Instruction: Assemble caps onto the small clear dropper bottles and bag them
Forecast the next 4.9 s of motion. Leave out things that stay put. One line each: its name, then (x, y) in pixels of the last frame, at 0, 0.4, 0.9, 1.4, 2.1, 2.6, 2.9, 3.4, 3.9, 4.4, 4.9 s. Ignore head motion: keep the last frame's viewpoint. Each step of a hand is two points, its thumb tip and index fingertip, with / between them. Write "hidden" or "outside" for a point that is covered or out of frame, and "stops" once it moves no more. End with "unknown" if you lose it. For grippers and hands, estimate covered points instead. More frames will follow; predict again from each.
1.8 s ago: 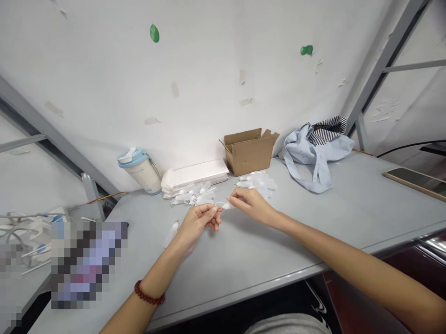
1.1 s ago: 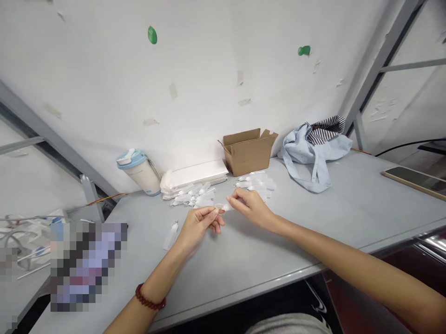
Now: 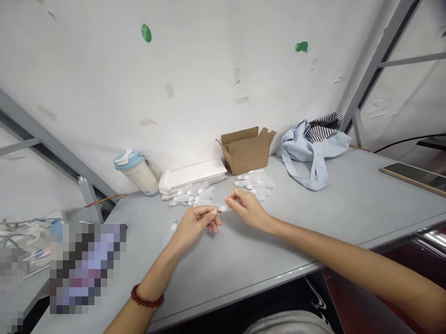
small clear dropper bottle: (225, 207) (226, 207) (227, 211) (227, 212) (228, 210) (229, 209) (226, 206) (188, 187) (191, 191) hidden hidden
small clear dropper bottle: hidden hidden hidden hidden hidden hidden hidden hidden (251, 199) (233, 203) (229, 203)
left hand: (221, 212)/(223, 218) (218, 212)/(219, 215) (220, 216)/(221, 223) (220, 216)/(221, 224) (220, 214)/(219, 220) (220, 215)/(219, 219) (217, 211)/(217, 218) (181, 193)/(178, 188) (178, 194)/(179, 189) (213, 204)/(215, 210) (215, 209)/(213, 218)
right hand: (226, 199)/(232, 207) (227, 197)/(234, 205) (228, 201)/(234, 210) (228, 201)/(235, 210) (227, 199)/(236, 208) (225, 199)/(238, 206) (224, 194)/(233, 203) (247, 201)/(244, 192) (251, 204)/(251, 202) (231, 206)/(229, 204) (228, 205)/(224, 204)

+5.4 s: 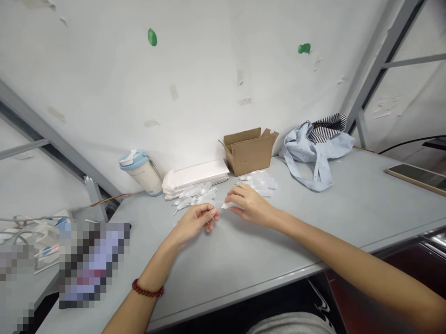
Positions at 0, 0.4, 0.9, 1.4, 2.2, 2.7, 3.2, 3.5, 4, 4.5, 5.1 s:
left hand: (220, 210)/(218, 218) (220, 210)/(218, 220) (220, 209)/(218, 219) (221, 208)/(220, 220) (215, 206)/(215, 214) (216, 209)/(216, 218) (217, 208)/(216, 219) (217, 208)/(216, 219) (217, 209)/(216, 218) (212, 202)/(215, 213) (214, 206)/(214, 212)

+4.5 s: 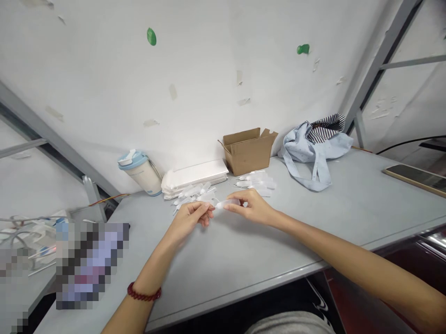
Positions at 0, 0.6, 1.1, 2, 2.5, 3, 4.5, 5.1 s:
small clear dropper bottle: (227, 204) (227, 201) (231, 197) (228, 205) (190, 182) (192, 190) hidden hidden
small clear dropper bottle: hidden hidden hidden hidden hidden (256, 194) (237, 206) (235, 209)
left hand: (211, 202)/(214, 212) (214, 206)/(213, 212) (207, 202)/(210, 209) (217, 209)/(216, 220) (182, 190)/(185, 193) (187, 193)/(181, 185) (222, 211)/(220, 221) (227, 215)/(227, 226)
right hand: (224, 206)/(225, 208) (225, 204)/(226, 205) (227, 200)/(228, 202) (225, 207)/(225, 208) (235, 197)/(234, 196) (258, 200)/(256, 197) (227, 211)/(233, 212) (229, 205)/(234, 213)

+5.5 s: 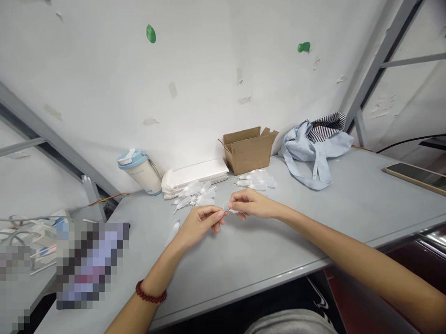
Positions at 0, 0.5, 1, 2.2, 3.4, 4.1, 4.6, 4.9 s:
left hand: (225, 211)/(225, 224) (225, 212)/(225, 224) (227, 212)/(225, 226) (225, 210)/(225, 223) (225, 213)/(227, 223) (226, 221)/(227, 226) (226, 218)/(227, 222) (227, 215)/(226, 225)

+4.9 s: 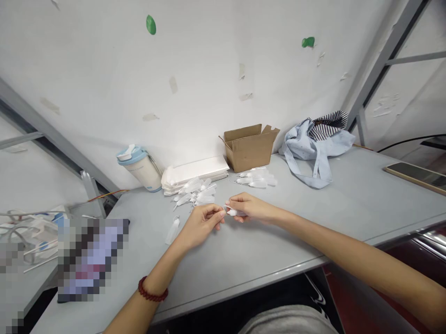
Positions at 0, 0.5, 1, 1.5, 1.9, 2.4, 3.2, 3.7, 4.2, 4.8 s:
small clear dropper bottle: (235, 212) (203, 191) (206, 190) hidden hidden hidden hidden hidden hidden hidden
small clear dropper bottle: (247, 181) (247, 181) (247, 181) (243, 182) (233, 181) (232, 190) (231, 192) (232, 192) (231, 193) (228, 196)
left hand: (227, 213)/(226, 222) (195, 192)/(194, 195) (194, 192)/(193, 188) (204, 195)/(204, 194) (209, 198)/(209, 194) (219, 205)/(219, 212) stops
right hand: (223, 203)/(231, 215) (238, 183)/(240, 183) (253, 185)/(248, 180) (248, 184)/(242, 180) (241, 178)/(240, 182) (239, 183)/(239, 188) (237, 185)/(237, 191) (237, 185)/(237, 190) (237, 185)/(237, 191) (232, 191)/(231, 196)

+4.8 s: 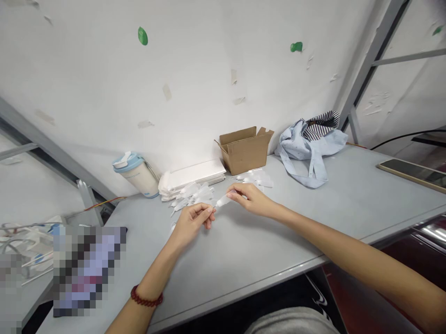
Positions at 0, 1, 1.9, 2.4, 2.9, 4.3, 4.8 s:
small clear dropper bottle: (224, 200) (223, 202) (223, 203) (223, 200) (216, 220) hidden hidden
left hand: (215, 208)/(216, 215) (216, 209)/(217, 218) (215, 208)/(218, 217) (207, 200)/(211, 211) (208, 218)/(204, 228) (213, 206)/(215, 220) (215, 209)/(214, 220)
right hand: (228, 194)/(228, 199) (228, 199)/(223, 200) (228, 198)/(224, 202) (227, 195)/(225, 201) (232, 188)/(232, 192) (230, 209)/(228, 207) (230, 210)/(228, 206)

